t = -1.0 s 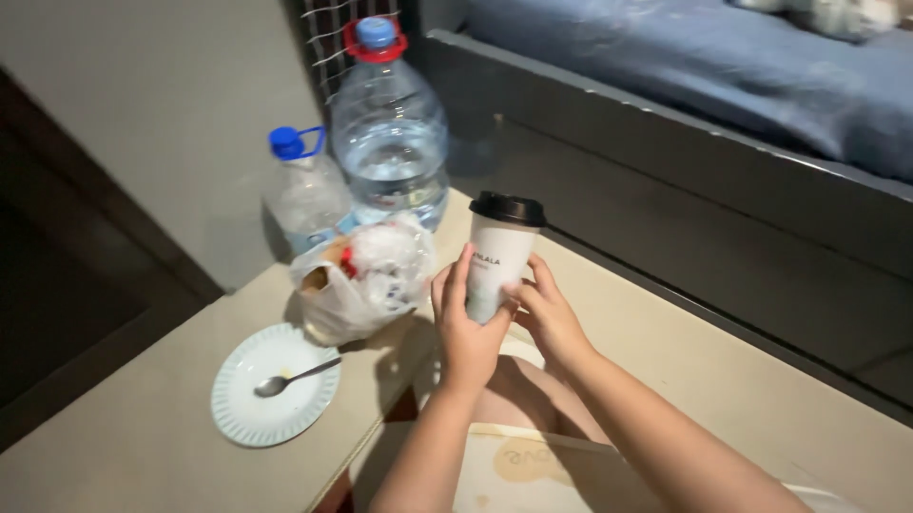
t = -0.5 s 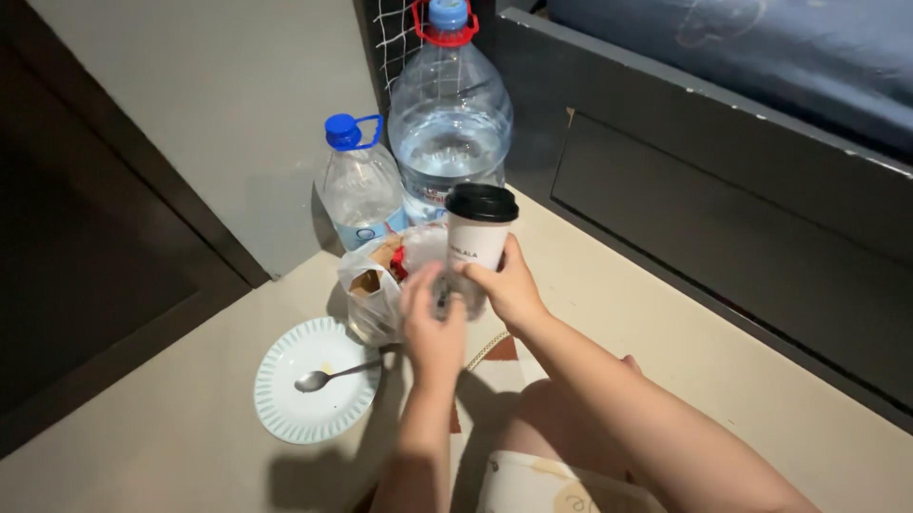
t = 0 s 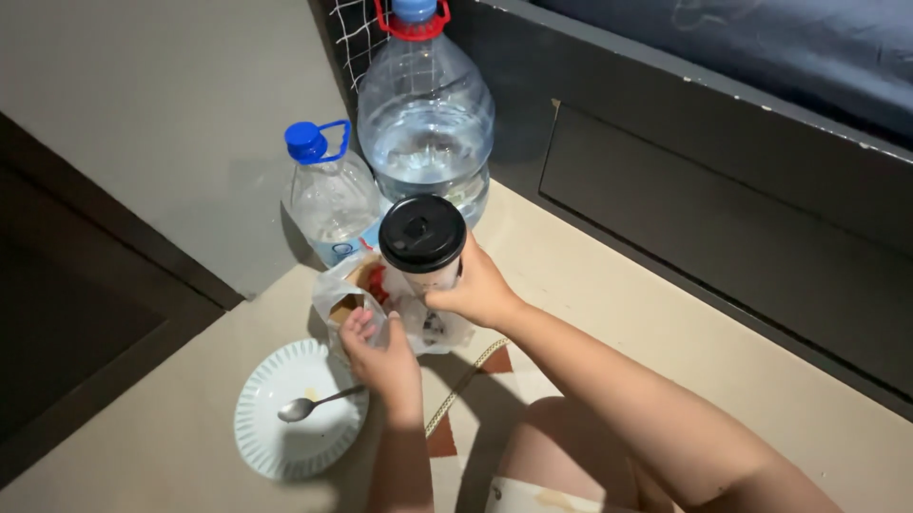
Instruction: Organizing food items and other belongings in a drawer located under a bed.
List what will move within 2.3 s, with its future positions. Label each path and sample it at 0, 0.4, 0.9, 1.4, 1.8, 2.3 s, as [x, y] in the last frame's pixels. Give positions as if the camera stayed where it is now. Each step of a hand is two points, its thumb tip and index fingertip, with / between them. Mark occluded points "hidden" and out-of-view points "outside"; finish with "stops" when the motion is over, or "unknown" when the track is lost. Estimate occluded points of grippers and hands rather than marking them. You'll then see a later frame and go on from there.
white paper cup with black lid: [425, 255] [426, 244] [388, 270] [393, 254] [391, 279] [381, 276]
left hand: [394, 316]/[361, 312] [391, 308]/[378, 308] [386, 318]/[374, 318] [370, 331]/[365, 309] [365, 340]/[354, 320] [373, 312]/[359, 289]
right hand: [427, 297]/[438, 219] [429, 284]/[437, 215] [395, 314]/[416, 208] [385, 294]/[413, 195] [382, 293]/[423, 234] [379, 288]/[404, 252]

